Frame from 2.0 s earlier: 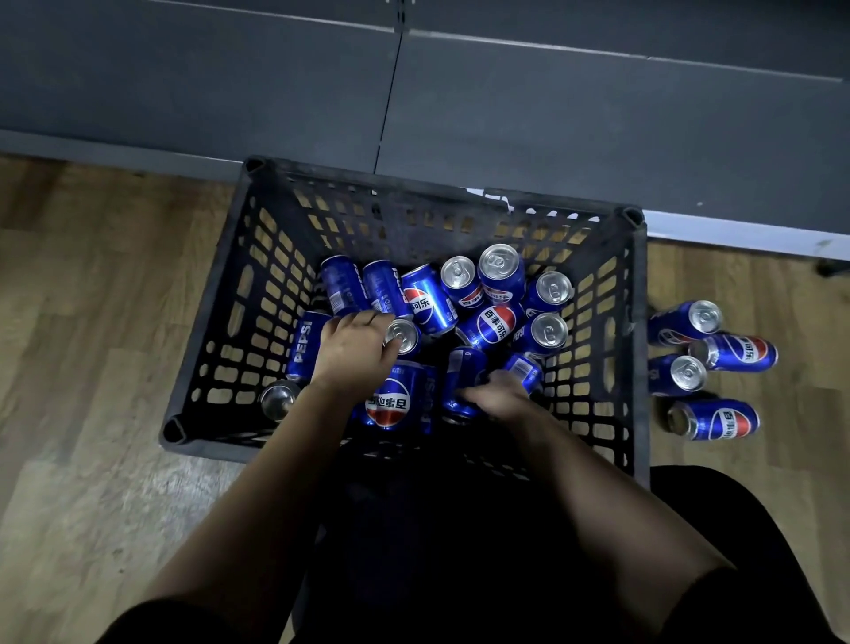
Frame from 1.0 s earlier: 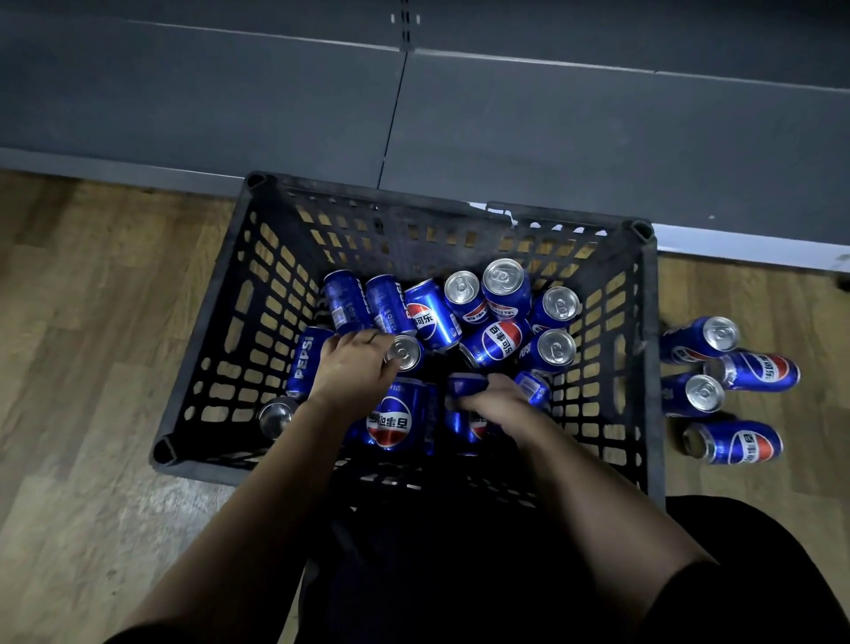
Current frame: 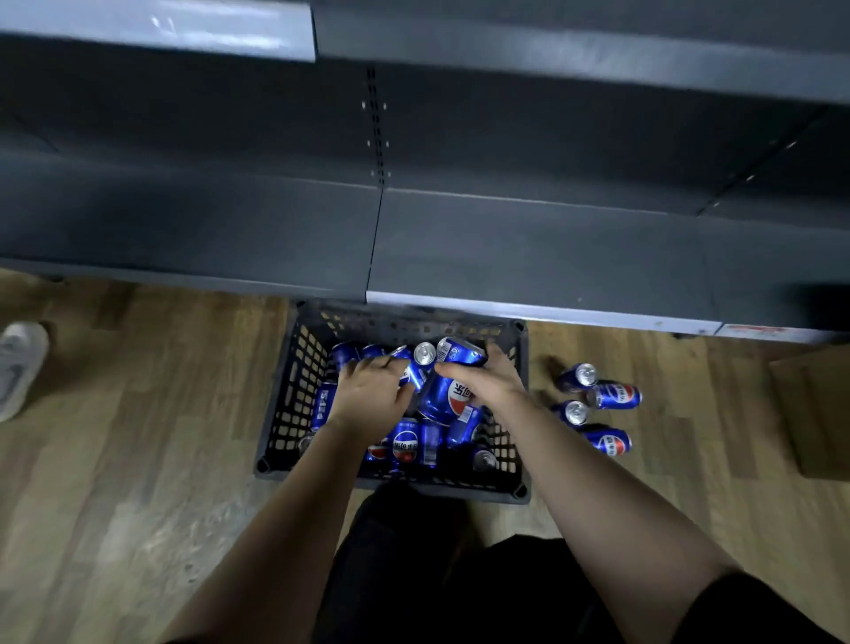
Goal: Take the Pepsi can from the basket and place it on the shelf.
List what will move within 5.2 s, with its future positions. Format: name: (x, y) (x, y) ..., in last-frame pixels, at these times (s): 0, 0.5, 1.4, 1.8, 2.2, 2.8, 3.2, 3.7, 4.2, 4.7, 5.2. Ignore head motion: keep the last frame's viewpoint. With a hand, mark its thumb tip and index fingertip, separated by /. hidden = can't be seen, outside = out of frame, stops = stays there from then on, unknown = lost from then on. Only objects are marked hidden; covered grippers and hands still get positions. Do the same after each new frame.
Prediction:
blue Pepsi can: (450, 381) (545, 217) hidden hidden hidden hidden hidden outside outside outside outside
left hand: (411, 378)/(406, 358) (590, 312)/(486, 186) unknown
right hand: (432, 364)/(462, 355) (511, 131)/(542, 195) unknown

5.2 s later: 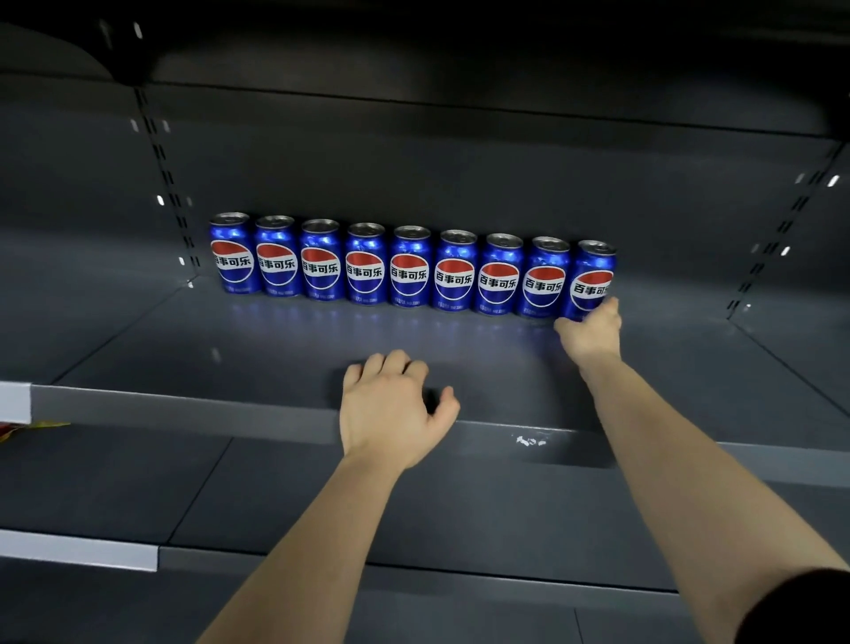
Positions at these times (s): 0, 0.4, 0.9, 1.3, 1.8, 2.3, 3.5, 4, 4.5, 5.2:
left hand: (446, 386)/(421, 383) (415, 390)/(404, 358) (168, 513)/(192, 467) outside/(62, 634) outside outside outside outside outside outside
right hand: (559, 327)/(595, 307) (484, 350)/(490, 340) (313, 447)/(297, 451) outside outside outside outside outside outside outside

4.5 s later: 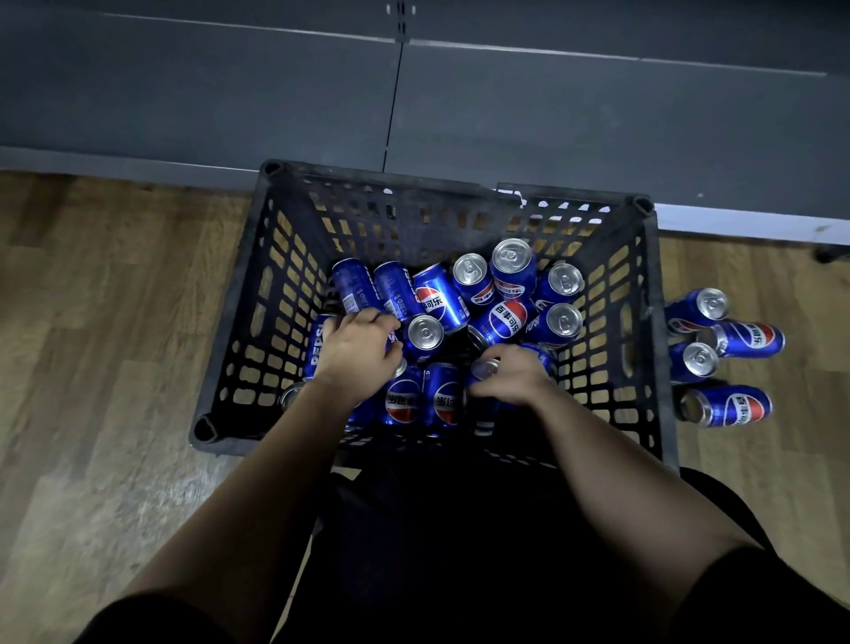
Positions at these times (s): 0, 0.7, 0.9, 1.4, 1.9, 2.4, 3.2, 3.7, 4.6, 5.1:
blue Pepsi can: (483, 396) (522, 229) hidden hidden hidden hidden hidden hidden hidden hidden
left hand: (398, 338)/(396, 316) (406, 251)/(407, 207) unknown
right hand: (472, 392)/(479, 366) (522, 239)/(528, 195) unknown

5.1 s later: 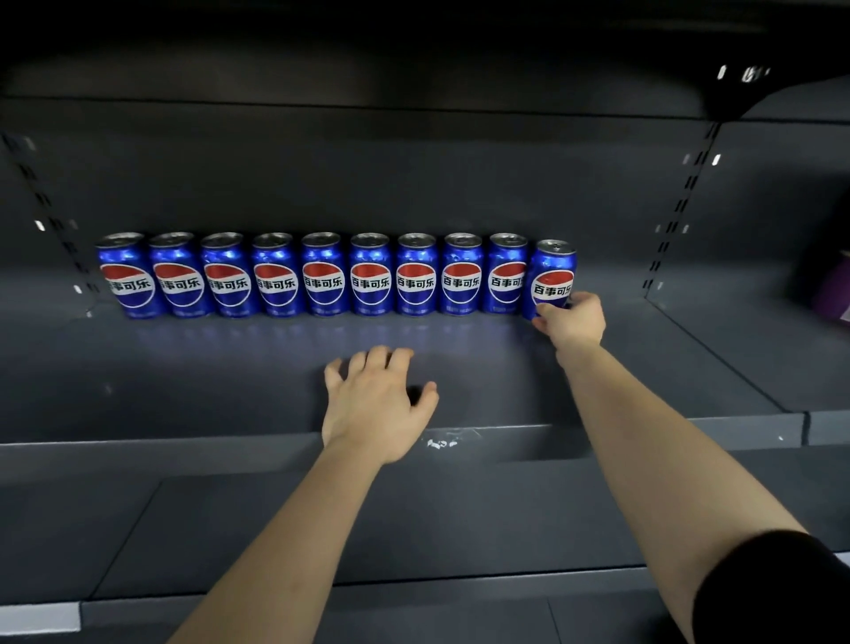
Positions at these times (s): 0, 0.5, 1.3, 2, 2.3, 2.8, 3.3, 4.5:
left hand: (429, 377)/(409, 348) (428, 376)/(410, 348) (375, 399)/(369, 381) (61, 588)/(89, 532) outside outside outside outside
right hand: (538, 311)/(562, 301) (535, 309)/(549, 292) (487, 333)/(498, 315) (223, 516)/(224, 503) outside outside outside outside

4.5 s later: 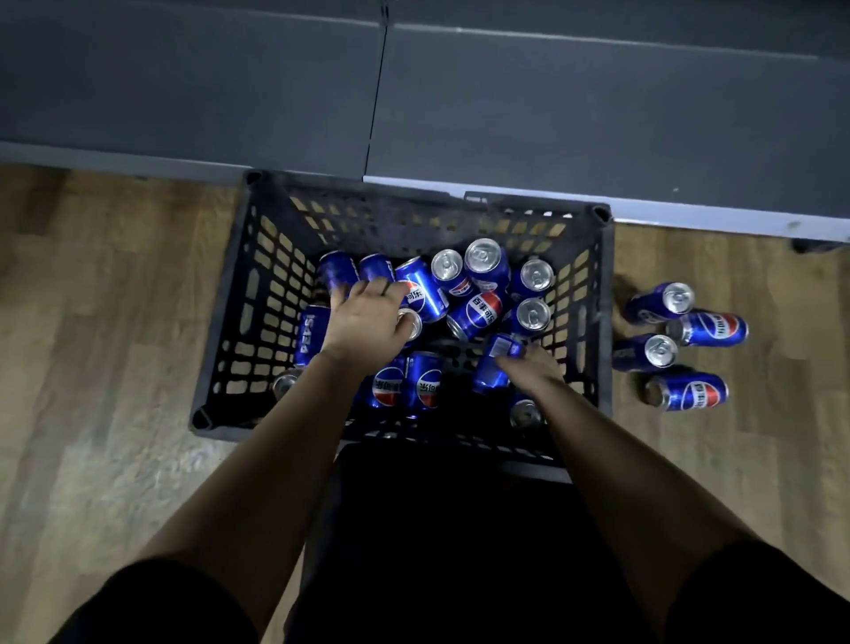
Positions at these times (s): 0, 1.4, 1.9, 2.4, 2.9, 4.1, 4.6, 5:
blue Pepsi can: (495, 364) (490, 357) (540, 325) hidden hidden hidden hidden hidden
left hand: (410, 312)/(405, 285) (420, 316)/(418, 293) (456, 285)/(446, 244) unknown
right hand: (498, 358)/(506, 361) (473, 353)/(487, 349) (501, 300)/(518, 296) unknown

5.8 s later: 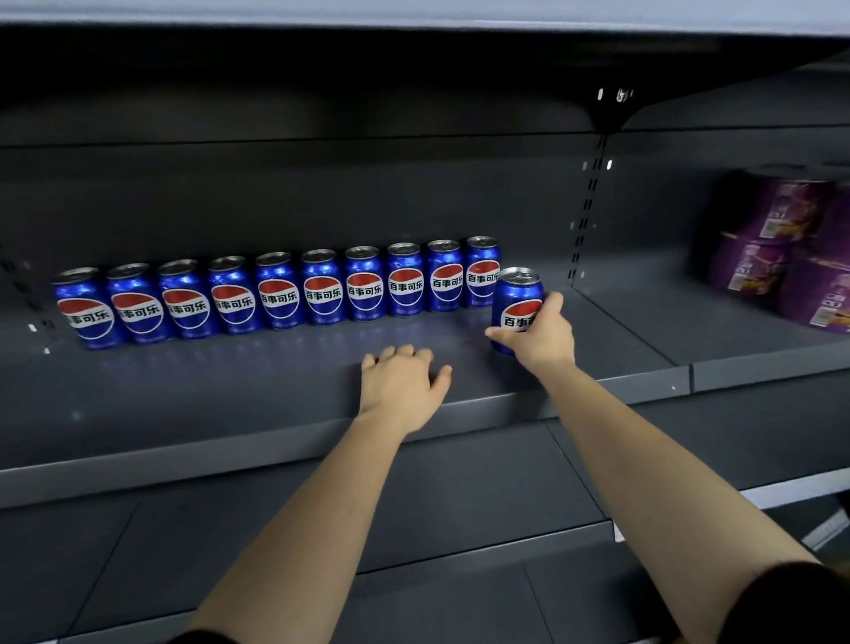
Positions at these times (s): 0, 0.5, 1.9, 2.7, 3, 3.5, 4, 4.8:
blue Pepsi can: (515, 311) (528, 289) (520, 267) (519, 275) (519, 275) (519, 275) (519, 275) hidden
left hand: (446, 366)/(428, 363) (446, 367)/(431, 362) (446, 367)/(428, 364) (266, 398)/(269, 393) (75, 487)/(105, 460) outside outside outside
right hand: (488, 330)/(534, 307) (503, 312)/(540, 291) (506, 302)/(529, 291) (368, 356)/(384, 335) (228, 428)/(232, 414) outside/(121, 641) outside outside

